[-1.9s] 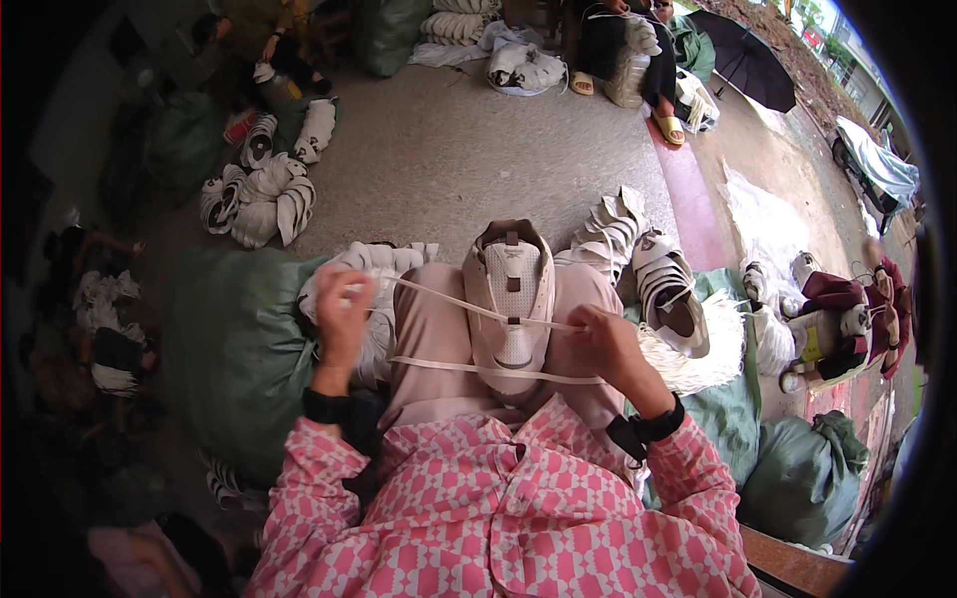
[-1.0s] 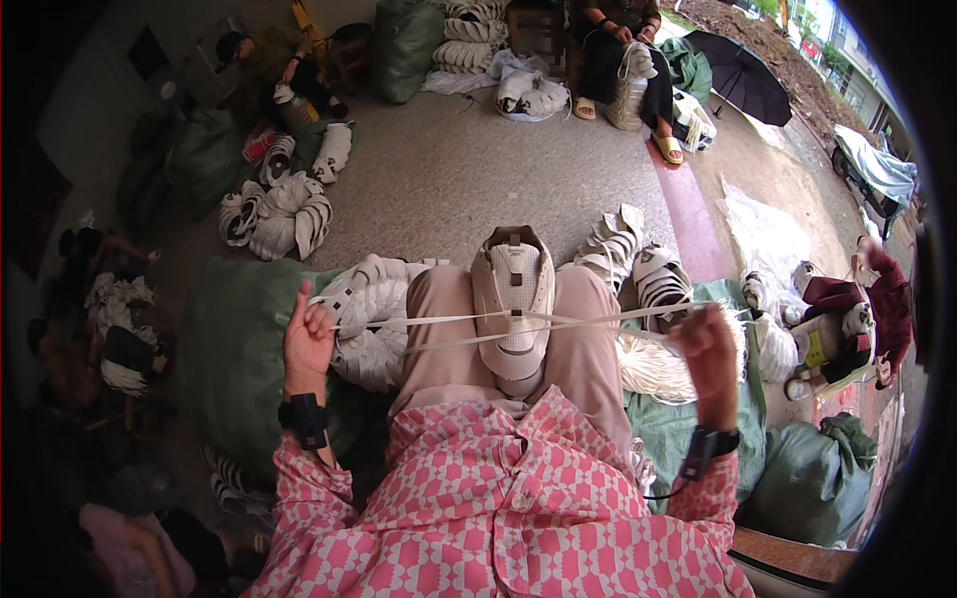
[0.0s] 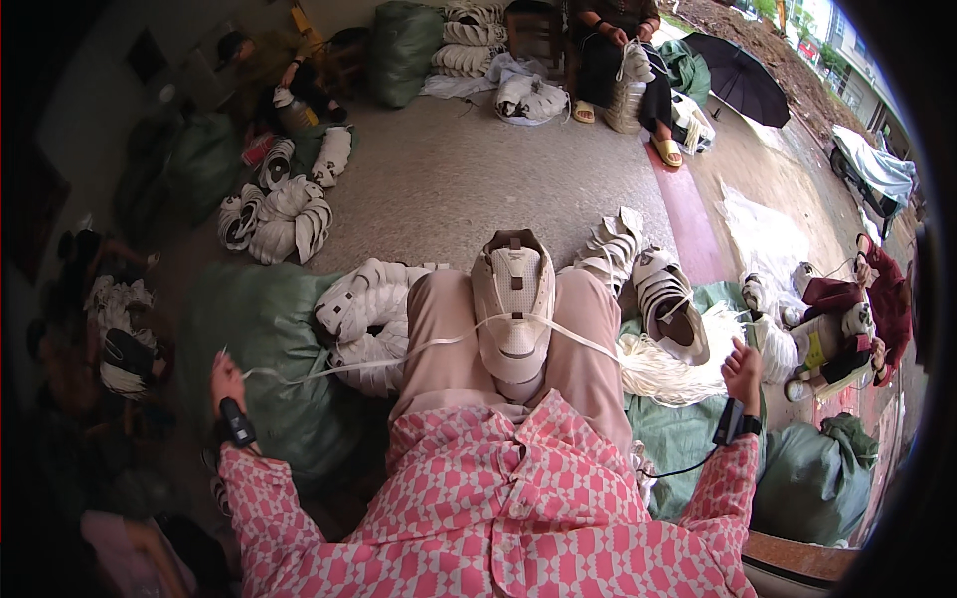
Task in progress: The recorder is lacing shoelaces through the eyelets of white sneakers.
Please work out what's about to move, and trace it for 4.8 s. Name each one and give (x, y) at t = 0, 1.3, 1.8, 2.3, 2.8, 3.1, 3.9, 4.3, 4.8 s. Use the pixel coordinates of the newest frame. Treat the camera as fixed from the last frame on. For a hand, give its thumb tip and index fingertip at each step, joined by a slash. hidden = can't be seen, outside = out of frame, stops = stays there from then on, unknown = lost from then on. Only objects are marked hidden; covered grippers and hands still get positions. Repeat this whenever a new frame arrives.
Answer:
white shoelace: (517, 315) (527, 323) (528, 319) (527, 318) (516, 320) (515, 312) (545, 309) (542, 314) (544, 295)
left hand: (222, 357)/(223, 350) (502, 325)/(497, 330) (507, 311)/(502, 315) (509, 309)/(502, 315) (500, 323)/(513, 295) (505, 314)/(505, 299) (529, 305)/(524, 297) (541, 308)/(541, 302) (548, 310)/(546, 300)
right hand: (743, 346)/(736, 338) (555, 329)/(550, 344) (551, 325)/(552, 335) (549, 324)/(547, 337) (524, 306)/(524, 300) (515, 307)/(511, 305) (563, 267)/(560, 256) (550, 329)/(550, 302) (551, 327)/(558, 308)

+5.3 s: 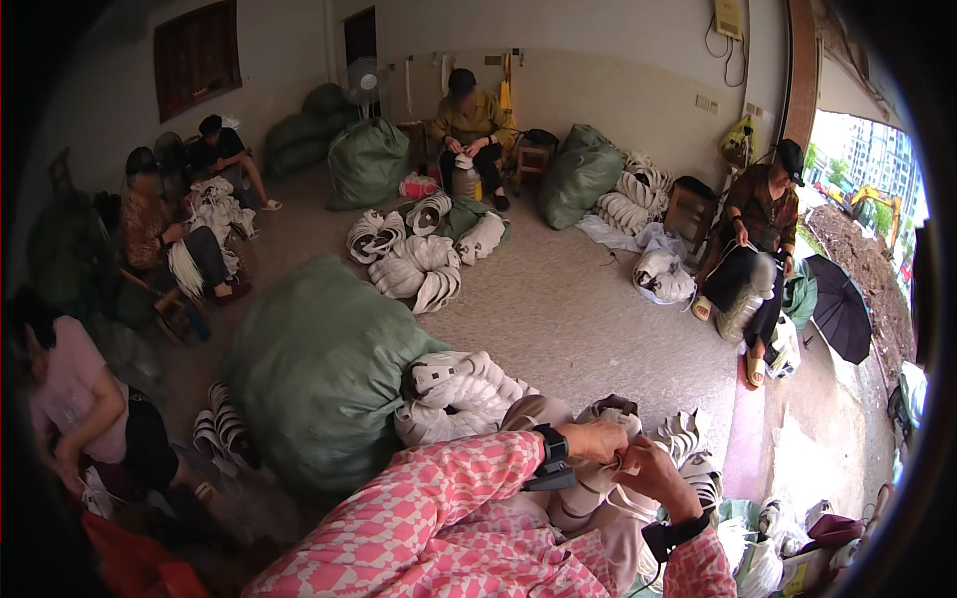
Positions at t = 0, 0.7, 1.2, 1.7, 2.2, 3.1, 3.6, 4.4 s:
white shoelace: (619, 460) (616, 474) (613, 453) (596, 461) (584, 453) (590, 459) stops
white sneaker upper with brown trim: (595, 463) (595, 466) (596, 464) (598, 454) (600, 462) (609, 471) stops
left hand: (614, 466)/(619, 461) (615, 468)/(623, 465) (630, 428)/(630, 431) (607, 405)/(611, 416) (598, 420)/(604, 412) (600, 423)/(593, 434) (598, 429)/(593, 440) (587, 441)/(604, 428)
right hand: (617, 478)/(627, 469) (620, 477)/(632, 465) (620, 464)/(621, 458) (627, 450)/(622, 450) (611, 442)/(615, 439) (601, 423)/(602, 420) (597, 430)/(598, 425) (595, 425)/(597, 430)

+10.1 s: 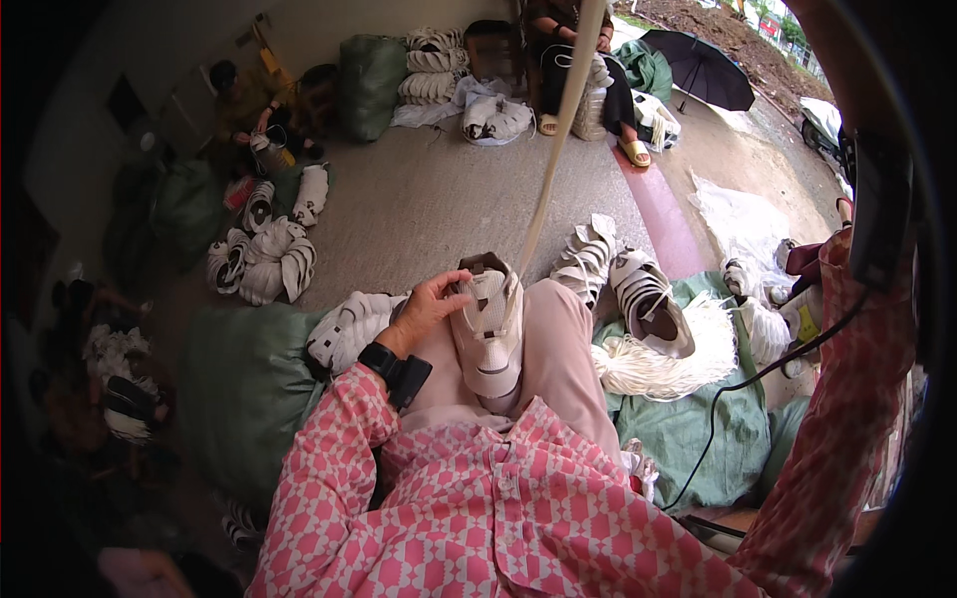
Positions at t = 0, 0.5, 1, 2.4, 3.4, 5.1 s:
white shoelace: hidden (509, 300) (488, 317) (511, 329) (503, 329) (494, 333)
left hand: (468, 300)/(469, 277) (500, 316)/(502, 313) (332, 309)/(337, 302) (507, 323)/(509, 318) (481, 298)/(480, 294) (498, 282)/(489, 281)

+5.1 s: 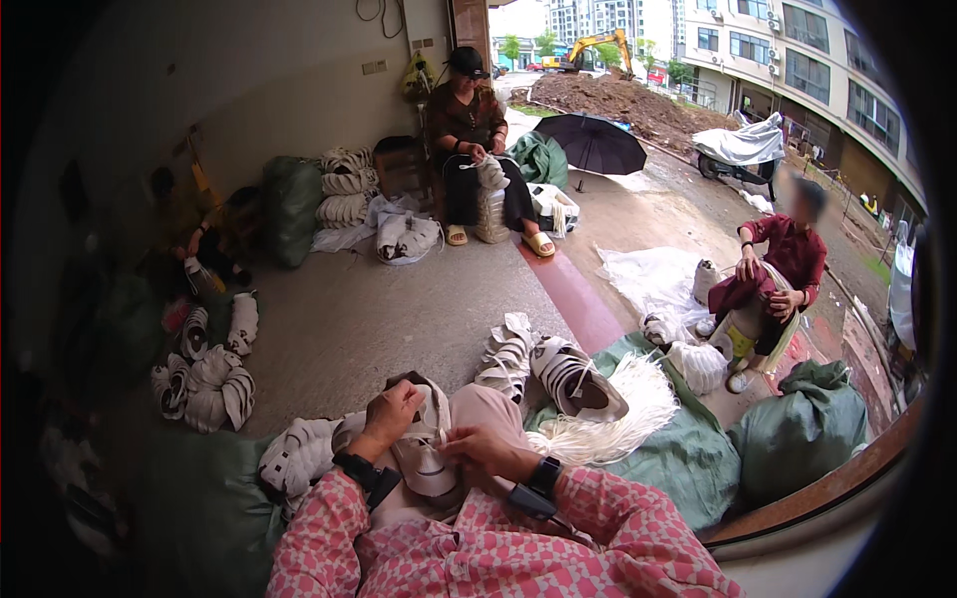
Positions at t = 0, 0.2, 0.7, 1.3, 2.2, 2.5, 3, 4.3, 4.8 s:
white shoelace: (426, 438) (428, 433) (421, 432) (392, 428) (392, 430) (388, 424) (389, 416) (412, 429) (407, 432)
left hand: (420, 393)/(412, 393) (426, 391)/(417, 394) (421, 401)/(407, 413) (364, 403)/(356, 419) (369, 414)/(363, 421) (361, 390)/(357, 410) (352, 356)/(365, 365) (400, 405)/(390, 392) (461, 489)/(461, 470)
right hand: (440, 441)/(440, 445) (451, 432)/(444, 431) (448, 433)/(442, 438) (435, 389)/(423, 371) (387, 375)/(371, 349) (408, 420)/(404, 412) (414, 424)/(414, 417) (430, 412)/(432, 412) (435, 405)/(431, 405)

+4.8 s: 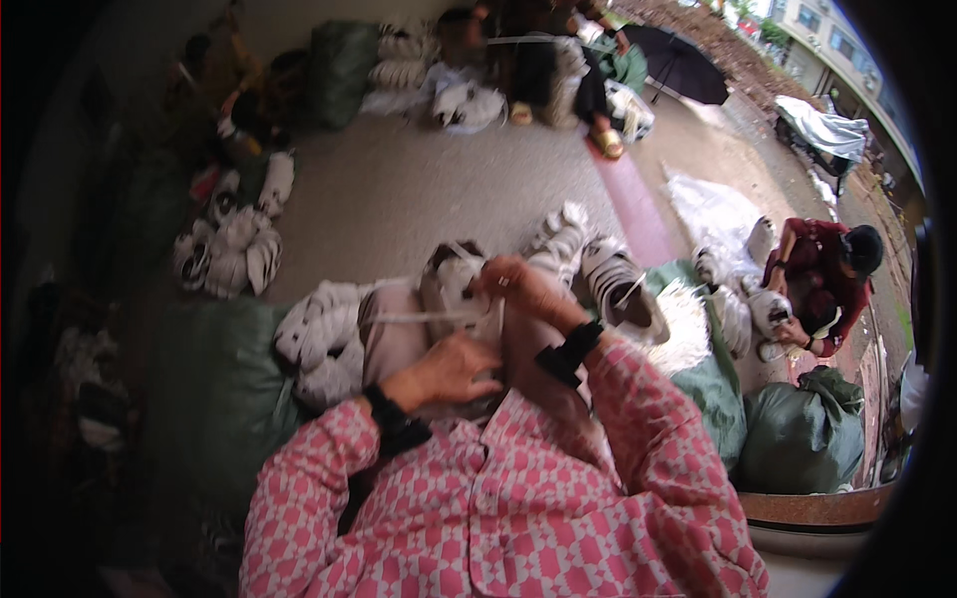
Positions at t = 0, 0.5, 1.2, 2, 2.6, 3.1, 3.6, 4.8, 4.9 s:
white shoelace: (446, 315) (448, 322) (464, 322) (449, 315) (429, 306) (422, 320) (434, 324) (450, 335) (449, 336)
left hand: (493, 390)/(496, 368) (468, 357)/(476, 365) (412, 329)/(423, 341) (178, 258)/(189, 248) (184, 222)/(196, 213) (142, 289)/(151, 278) (362, 305)/(373, 301) (444, 318)/(445, 303) (445, 323)/(451, 303)
right hand: (482, 289)/(478, 289) (478, 271)/(474, 280) (548, 293)/(535, 312) (569, 322)/(565, 313) (485, 323)/(488, 316) (479, 323)/(482, 318) (459, 328)/(464, 322) (464, 343)/(461, 331) (467, 341)/(463, 330)

